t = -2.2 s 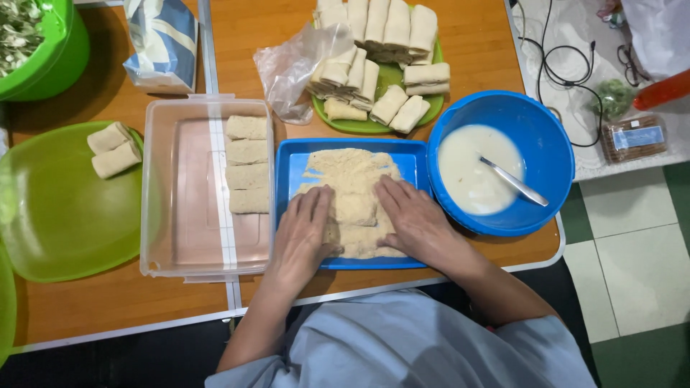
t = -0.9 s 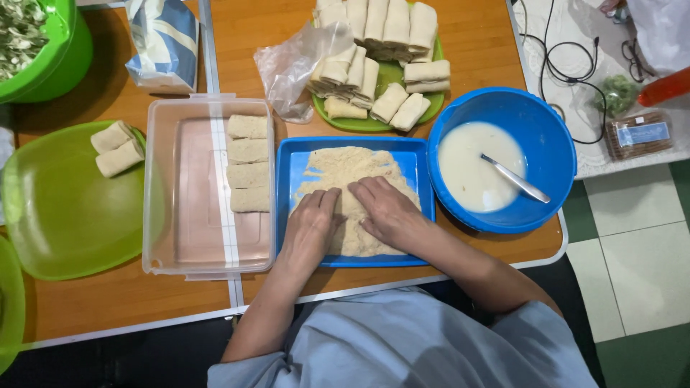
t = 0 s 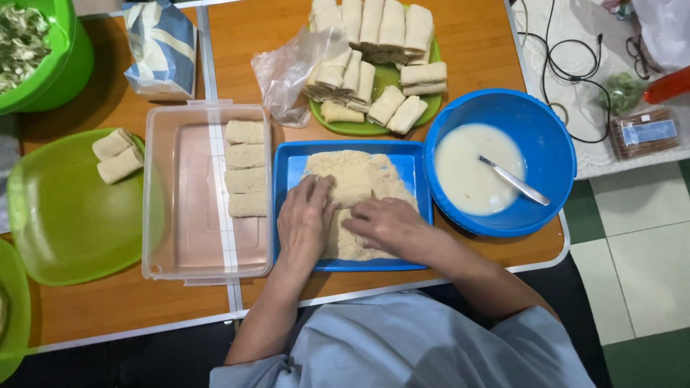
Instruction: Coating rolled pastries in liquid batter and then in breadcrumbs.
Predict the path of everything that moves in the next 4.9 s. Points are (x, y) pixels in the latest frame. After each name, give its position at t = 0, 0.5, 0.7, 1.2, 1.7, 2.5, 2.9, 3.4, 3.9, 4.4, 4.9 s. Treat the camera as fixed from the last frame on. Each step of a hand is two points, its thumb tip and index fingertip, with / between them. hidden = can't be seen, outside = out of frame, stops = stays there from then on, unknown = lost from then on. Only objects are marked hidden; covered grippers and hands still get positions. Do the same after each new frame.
breadcrumb-coated rolled pastry: (349, 196) (346, 201) (345, 199) (348, 202) (354, 205) (354, 201) (353, 199) (358, 203) (362, 205) (354, 200) (356, 201)
left hand: (333, 203)/(330, 180) (335, 204)/(336, 188) (344, 208)/(336, 190) (346, 229)/(344, 192) (345, 215)/(345, 197) (328, 220)/(326, 200) (341, 215)/(341, 185) (355, 213)/(359, 193) (354, 221)/(364, 203) (337, 210)/(336, 182) (331, 219)/(330, 183)
right hand: (365, 247)/(350, 227) (367, 222)/(355, 212) (367, 222)/(348, 200) (369, 220)/(350, 196) (369, 214)/(361, 190) (391, 202)/(390, 198) (368, 212)/(359, 183) (365, 216)/(358, 197) (366, 215)/(363, 202) (369, 215)/(367, 182) (382, 204)/(377, 194)

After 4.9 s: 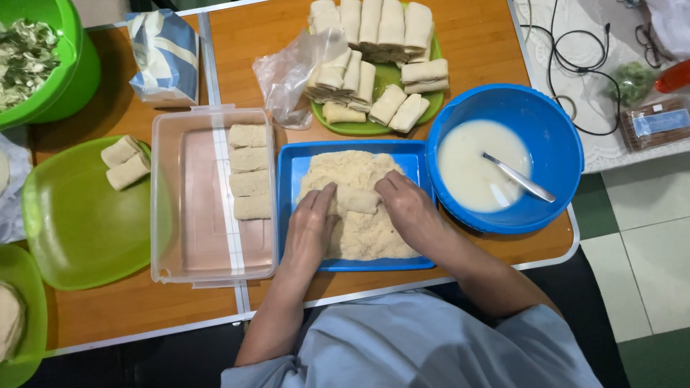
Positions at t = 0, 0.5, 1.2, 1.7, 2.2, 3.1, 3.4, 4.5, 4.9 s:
breadcrumb-coated rolled pastry: (358, 200) (346, 200) (337, 220) (330, 221) (332, 216) (325, 223) (337, 219) (336, 226) (321, 222)
left hand: (333, 219)/(332, 184) (337, 212)/(344, 189) (342, 202)/(338, 188) (330, 219)/(332, 193) (344, 210)/(329, 205) (330, 209)/(329, 197) (337, 210)/(334, 201) (347, 212)/(346, 202) (336, 208)/(329, 194)
right hand: (384, 202)/(378, 193) (362, 215)/(350, 190) (362, 229)/(354, 219) (365, 228)/(353, 220) (358, 217)/(347, 190) (357, 227)/(337, 193) (363, 215)/(352, 192) (364, 211)/(358, 196) (362, 196)/(359, 188)

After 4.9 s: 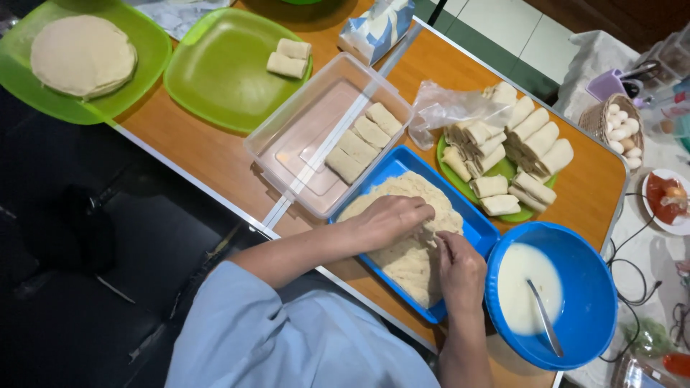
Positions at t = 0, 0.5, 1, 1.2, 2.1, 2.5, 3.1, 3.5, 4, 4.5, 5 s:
breadcrumb-coated rolled pastry: (429, 231) (443, 227) (447, 227) (445, 225) (346, 168) (357, 171) (414, 178) (414, 178) hidden hidden hidden
metal fork: (544, 318) (544, 318) (544, 318) (544, 318) (544, 318) (544, 318) (544, 318) (544, 318) (544, 318) (562, 303) (551, 305)
left hand: (418, 231)/(425, 217) (423, 226)/(433, 214) (428, 223)/(436, 212) (427, 224)/(435, 210) (324, 172)/(323, 154) (324, 177)/(317, 156) (339, 169)/(340, 141) (470, 157)/(472, 156) (508, 184)/(505, 179) (507, 178)/(505, 179) (532, 181)/(533, 171)
right hand: (438, 240)/(442, 233) (441, 243)/(444, 219) (439, 249)/(445, 241) (435, 248)/(440, 244) (423, 250)/(431, 241) (418, 250)/(424, 245) (430, 247)/(431, 245) (439, 249)/(439, 236) (456, 268)/(457, 253) (562, 311)/(573, 300) (556, 320)/(560, 310)

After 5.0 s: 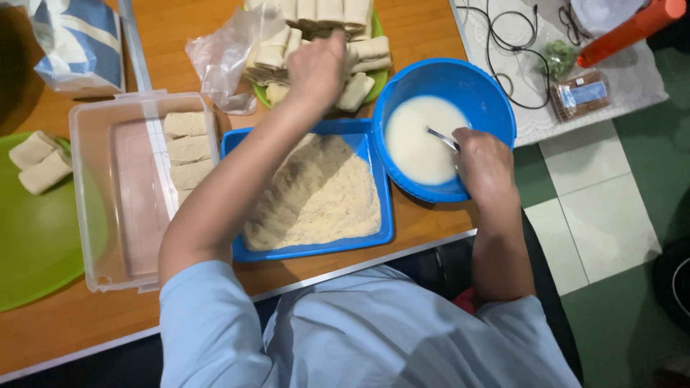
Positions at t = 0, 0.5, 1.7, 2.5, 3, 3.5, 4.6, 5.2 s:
pale rolled pastry: hidden (423, 129) (412, 137) (400, 155) (399, 158) (401, 160) (410, 174) (411, 169)
metal fork: (451, 142) (460, 124) (468, 125) (442, 152) (461, 149) (440, 154) (445, 169) (449, 168)
left hand: (345, 59)/(337, 48) (426, 134)/(428, 131) (411, 106)/(413, 105) (410, 107)/(409, 108) (409, 108)/(407, 108) (409, 127)/(405, 123) (402, 179)/(399, 158) (396, 165)/(404, 154)
right hand: (462, 152)/(457, 142) (482, 136)/(478, 132) (497, 136)/(487, 125) (473, 164)/(463, 157) (493, 156)/(482, 151) (467, 159)/(460, 154) (472, 174)/(465, 164) (471, 173)/(463, 162)

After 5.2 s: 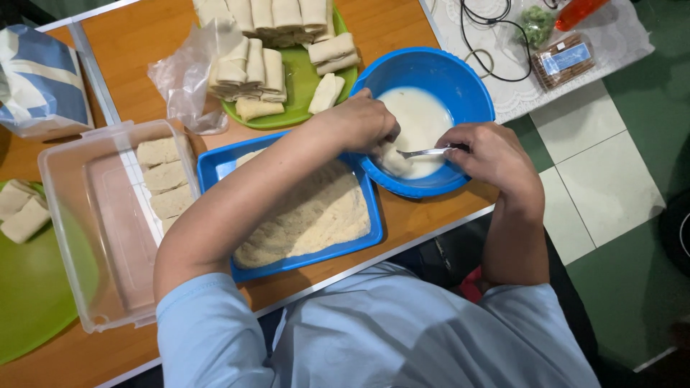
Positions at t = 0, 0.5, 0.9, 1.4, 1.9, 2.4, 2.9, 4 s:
pale rolled pastry: (391, 158) (404, 135) hidden hidden hidden (374, 134) (289, 198) (272, 187)
metal fork: (430, 152) (433, 128) (435, 124) (428, 125) (427, 130) (419, 130) (432, 134) (432, 134)
left hand: (376, 157)/(383, 144) (396, 126)/(397, 121) (406, 121)/(400, 119) (406, 121)/(400, 118) (404, 120)/(400, 118) (364, 140)/(355, 121) (282, 207)/(274, 198) (257, 188)/(248, 165)
right hand: (450, 155)/(441, 145) (450, 135)/(445, 126) (443, 129)/(440, 122) (434, 128)/(428, 119) (437, 133)/(430, 128) (437, 135)/(430, 129) (340, 228)/(317, 221) (277, 189)/(258, 173)

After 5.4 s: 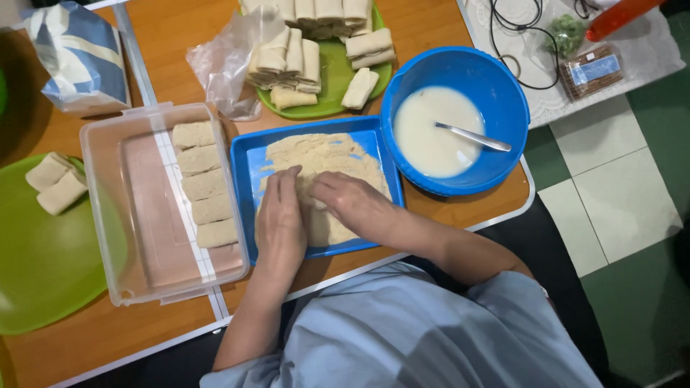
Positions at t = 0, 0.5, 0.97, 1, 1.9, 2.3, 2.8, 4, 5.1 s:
pale rolled pastry: (308, 191) (314, 183) (313, 181) (314, 180) (316, 176) (309, 179) (309, 179) (316, 177) (321, 182)
left hand: (295, 204)/(296, 168) (313, 208)/(305, 170) (311, 194)/(302, 166) (312, 193)/(303, 166) (306, 210)/(275, 162) (296, 194)/(293, 162) (302, 192)/(294, 163) (310, 193)/(298, 161) (318, 196)/(308, 187)
right hand: (329, 210)/(318, 201) (339, 198)/(314, 175) (331, 186)/(311, 169) (332, 186)/(312, 168) (341, 213)/(336, 209) (333, 194)/(311, 170) (334, 198)/(314, 172) (332, 197)/(318, 161) (347, 176)/(328, 157)

